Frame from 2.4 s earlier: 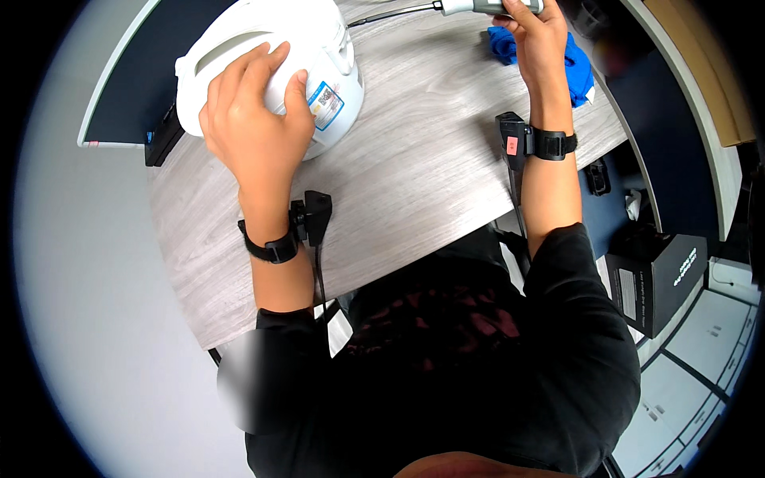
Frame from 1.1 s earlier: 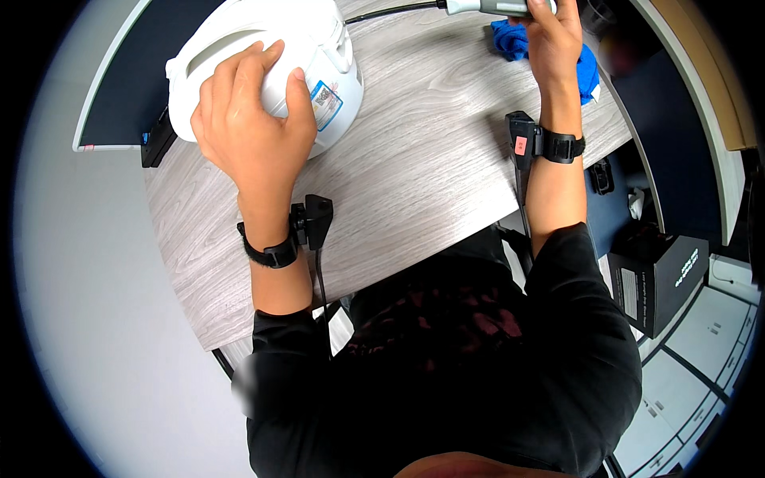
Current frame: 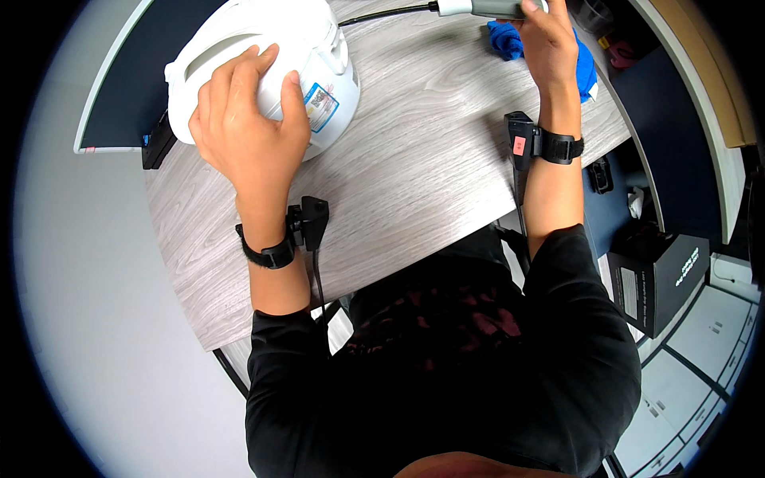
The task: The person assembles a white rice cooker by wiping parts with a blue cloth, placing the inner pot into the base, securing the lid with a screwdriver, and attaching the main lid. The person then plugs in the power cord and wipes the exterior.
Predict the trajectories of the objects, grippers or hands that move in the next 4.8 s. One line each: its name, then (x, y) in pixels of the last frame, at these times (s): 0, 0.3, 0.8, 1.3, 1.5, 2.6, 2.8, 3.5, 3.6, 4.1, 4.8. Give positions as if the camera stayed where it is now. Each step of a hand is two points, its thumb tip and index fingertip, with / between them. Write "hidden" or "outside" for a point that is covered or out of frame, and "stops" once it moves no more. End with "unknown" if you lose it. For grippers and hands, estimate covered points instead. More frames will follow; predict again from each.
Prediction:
white rice cooker: (267, 72) (265, 68) (267, 70) (267, 68) (267, 69) (268, 68) (269, 68) (265, 69) (265, 69) (263, 72) (243, 91)
gray and white screwdriver: (455, 6) (456, 6) (454, 5) (455, 4) (453, 6) (452, 3) (454, 4) (450, 6) (450, 4) (449, 11) outside
left hand: (288, 76)/(273, 52) (288, 74)/(272, 50) (288, 76)/(273, 51) (288, 75)/(273, 51) (286, 76)/(271, 52) (285, 77)/(271, 53) (286, 76)/(271, 52) (285, 77)/(269, 55) (286, 77)/(270, 54) (281, 81)/(267, 58) (220, 142)/(211, 120)
right hand: outside outside outside outside outside outside outside outside outside outside/(507, 2) (446, 20)/(441, 9)

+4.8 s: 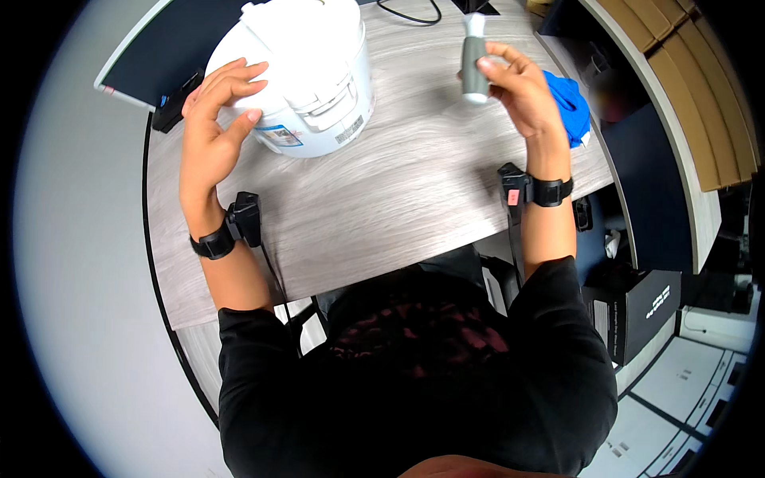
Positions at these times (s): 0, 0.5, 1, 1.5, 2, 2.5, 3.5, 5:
white rice cooker: (295, 72) (300, 76) (310, 73) (312, 62) stops
gray and white screwdriver: (475, 31) (402, 76) (401, 80) stops
blue cloth: (568, 105) (568, 105) (568, 105) (568, 105) (553, 95) (506, 115) outside outside
left hand: (261, 110)/(260, 87) (313, 102)/(281, 70) (299, 105)/(279, 71) (407, 132)/(406, 127) (451, 141)/(451, 132) (480, 137)/(463, 97) (348, 94)/(284, 30) (348, 90)/(287, 32)
right hand: (479, 59)/(474, 49) (408, 93)/(421, 78) (404, 97)/(418, 84) (461, 81)/(456, 58) (513, 84)/(511, 57) (457, 109)/(474, 51) (357, 5)/outside outside

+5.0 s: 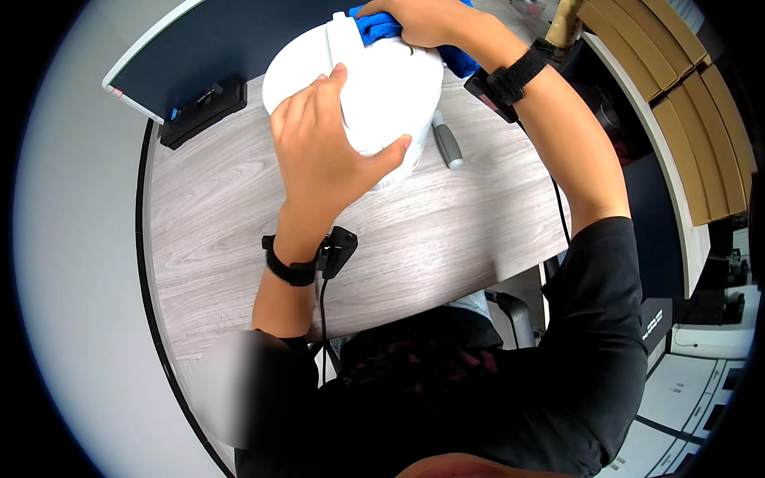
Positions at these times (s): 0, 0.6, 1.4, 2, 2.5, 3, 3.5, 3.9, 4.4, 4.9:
blue cloth: (412, 30) (420, 71) (418, 71) (433, 44) (464, 84) (472, 63) (467, 59) (467, 108) (458, 100) (450, 121)
left hand: (397, 138)/(344, 70) (403, 135)/(345, 66) (399, 138)/(347, 70) (403, 139)/(345, 69) (399, 135)/(345, 69) (395, 140)/(345, 73) (396, 140)/(339, 72) (393, 137)/(342, 71) (387, 137)/(347, 66) (383, 146)/(367, 71)
right hand: (395, 25)/(361, 18) (417, 77)/(382, 62) (415, 63)/(383, 55) (429, 33)/(395, 22) (468, 75)/(426, 62) (456, 58)/(430, 38) (444, 51)/(419, 34) (442, 105)/(413, 90) (433, 88)/(405, 72) (434, 114)/(401, 95)

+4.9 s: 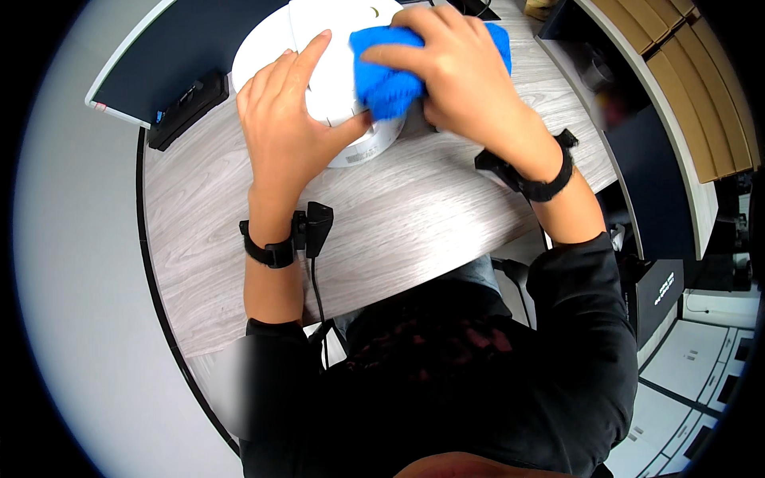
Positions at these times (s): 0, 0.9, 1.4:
blue cloth: (412, 68) (422, 93) (405, 96)
left hand: (361, 113)/(332, 39) (321, 138)/(304, 50) (311, 136)/(305, 50)
right hand: (410, 74)/(371, 57) (428, 102)/(382, 59) (418, 109)/(371, 75)

